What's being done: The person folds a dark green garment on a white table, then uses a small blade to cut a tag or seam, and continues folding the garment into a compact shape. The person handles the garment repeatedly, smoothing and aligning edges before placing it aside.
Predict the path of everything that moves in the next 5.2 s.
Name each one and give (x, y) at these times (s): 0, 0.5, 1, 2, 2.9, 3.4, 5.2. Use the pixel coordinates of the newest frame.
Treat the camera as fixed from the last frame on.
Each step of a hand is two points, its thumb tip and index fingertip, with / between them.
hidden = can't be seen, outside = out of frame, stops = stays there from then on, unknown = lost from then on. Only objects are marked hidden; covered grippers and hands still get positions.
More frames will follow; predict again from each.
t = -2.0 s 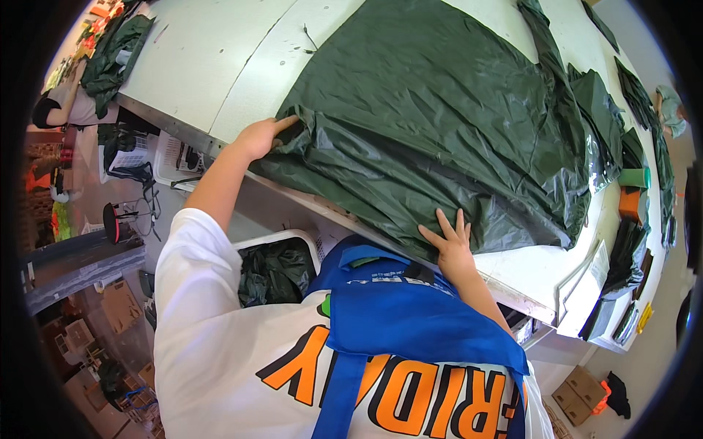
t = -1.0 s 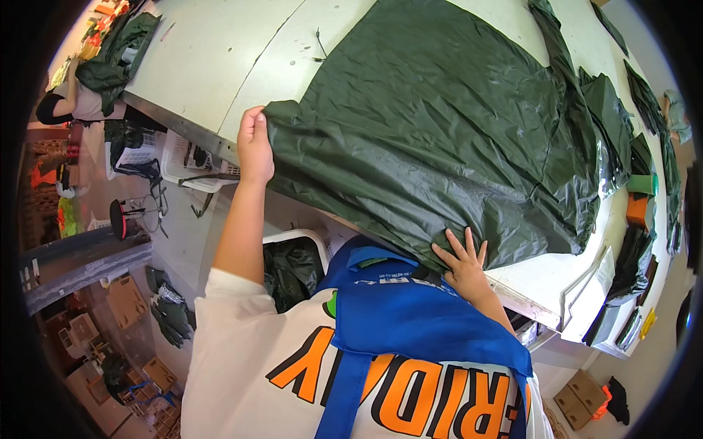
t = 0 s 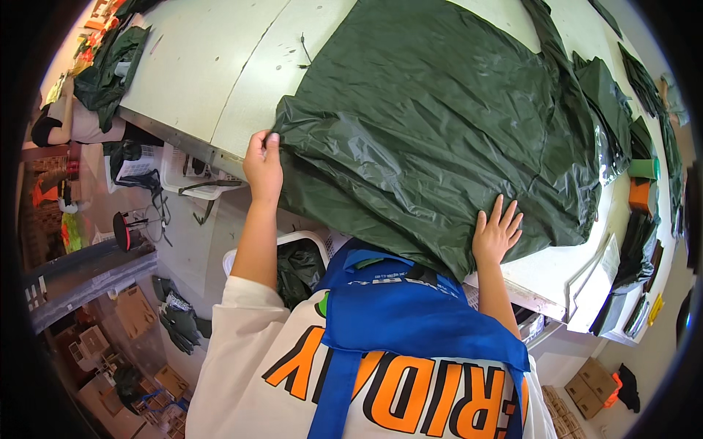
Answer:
dark green raincoat garment: (431, 137) (430, 142) (429, 147) (457, 144) (465, 152) (466, 148) (465, 143)
left hand: (274, 135)/(271, 133) (320, 166)/(319, 142) (271, 206)/(278, 187) (285, 139)/(284, 142) (372, 116)/(376, 87) (528, 141)/(535, 122) (443, 37)/(435, 17)
right hand: (483, 213)/(502, 197) (488, 213)/(508, 199) (481, 288)/(485, 266) (565, 239)/(563, 236) (563, 176)/(571, 166) (540, 57)/(552, 61) (523, 174)/(536, 153)

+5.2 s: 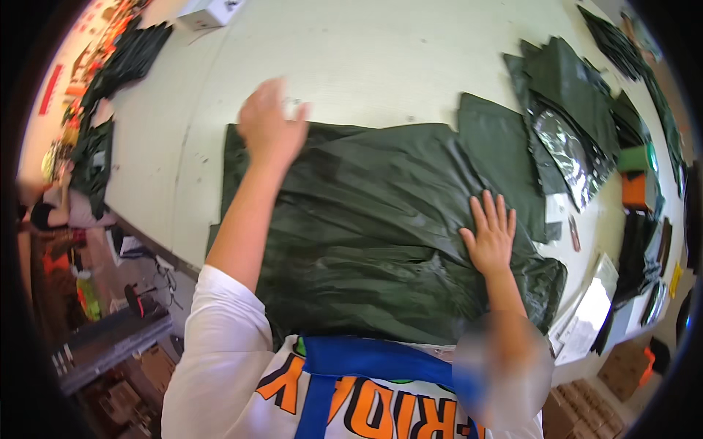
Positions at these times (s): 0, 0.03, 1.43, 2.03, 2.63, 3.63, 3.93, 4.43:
dark green raincoat garment: (368, 230) (361, 234) (330, 291) (315, 296) (330, 278) (362, 267) (360, 265) (339, 294)
small metal thread snips: (573, 233) (573, 233) (573, 233) (573, 233) (573, 233) (580, 212) (544, 252) (415, 344)
left hand: (315, 110)/(298, 90) (278, 123)/(259, 110) (299, 267)/(297, 237) (284, 278)/(278, 230) (295, 284)/(303, 254) (375, 346)/(378, 322) (379, 344)/(386, 330) (363, 347)/(366, 341)
right hand: (463, 228)/(476, 198) (462, 228)/(474, 197) (360, 292)/(373, 284) (318, 296)/(318, 261) (366, 298)/(361, 292) (573, 216)/(570, 211) (437, 309)/(435, 295) (393, 340)/(392, 333)

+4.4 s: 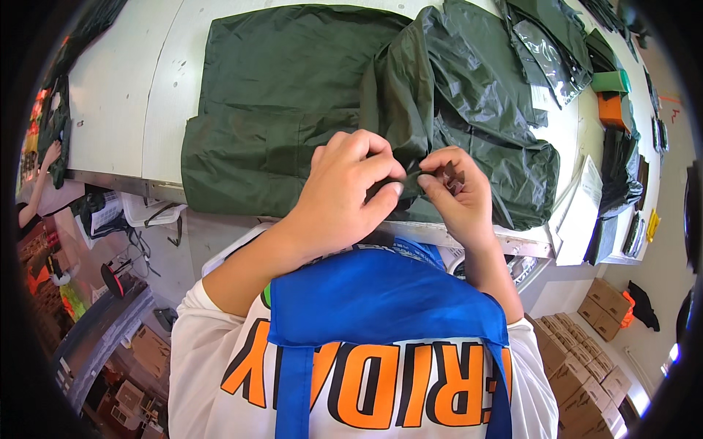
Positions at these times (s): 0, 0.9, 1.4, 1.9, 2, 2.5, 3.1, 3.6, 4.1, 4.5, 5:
dark green raincoat garment: (362, 115) (360, 116) (357, 114) (365, 112) (360, 112) (347, 114) (334, 107) (315, 105) (326, 101) (334, 103) (345, 137)
small metal thread snips: (448, 181) (443, 186) (441, 187) (559, 159) (567, 158) (567, 158) (567, 158) (567, 158) (567, 158) hidden hidden
left hand: (391, 186)/(394, 176) (403, 174)/(394, 178) (397, 174)/(388, 179) (293, 112)/(277, 102) (269, 94)/(256, 89) (210, 74)/(215, 65) (221, 40)/(220, 33) (208, 68)/(210, 66) (229, 25)/(226, 29) (228, 20)/(231, 14) (198, 156)/(200, 143)
right hand: (420, 183)/(421, 170) (444, 199)/(449, 170) (432, 198)/(440, 172) (561, 130)/(577, 131) (523, 108)/(540, 98) (472, 66)/(480, 52) (436, 25)/(445, 35) (442, 27)/(448, 33) (444, 29)/(450, 34) (459, 44)/(458, 32) (441, 204)/(440, 200)

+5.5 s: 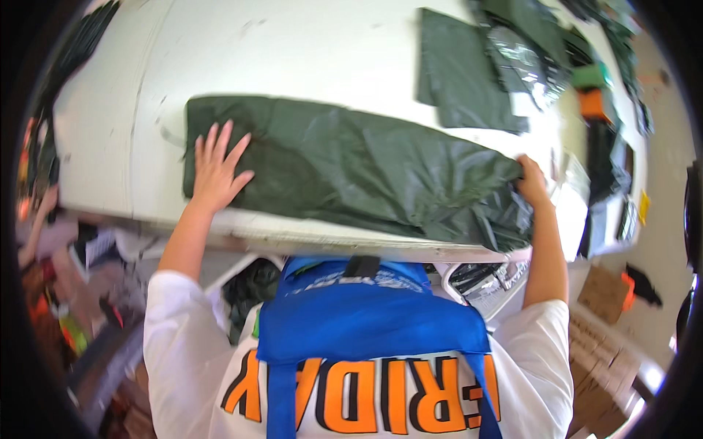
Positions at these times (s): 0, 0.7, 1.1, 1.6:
dark green raincoat garment: (362, 167) (339, 156) (326, 151) (350, 158)
left hand: (251, 171)/(250, 134) (275, 214)/(259, 207) (247, 242)/(243, 240) (275, 216)/(263, 208)

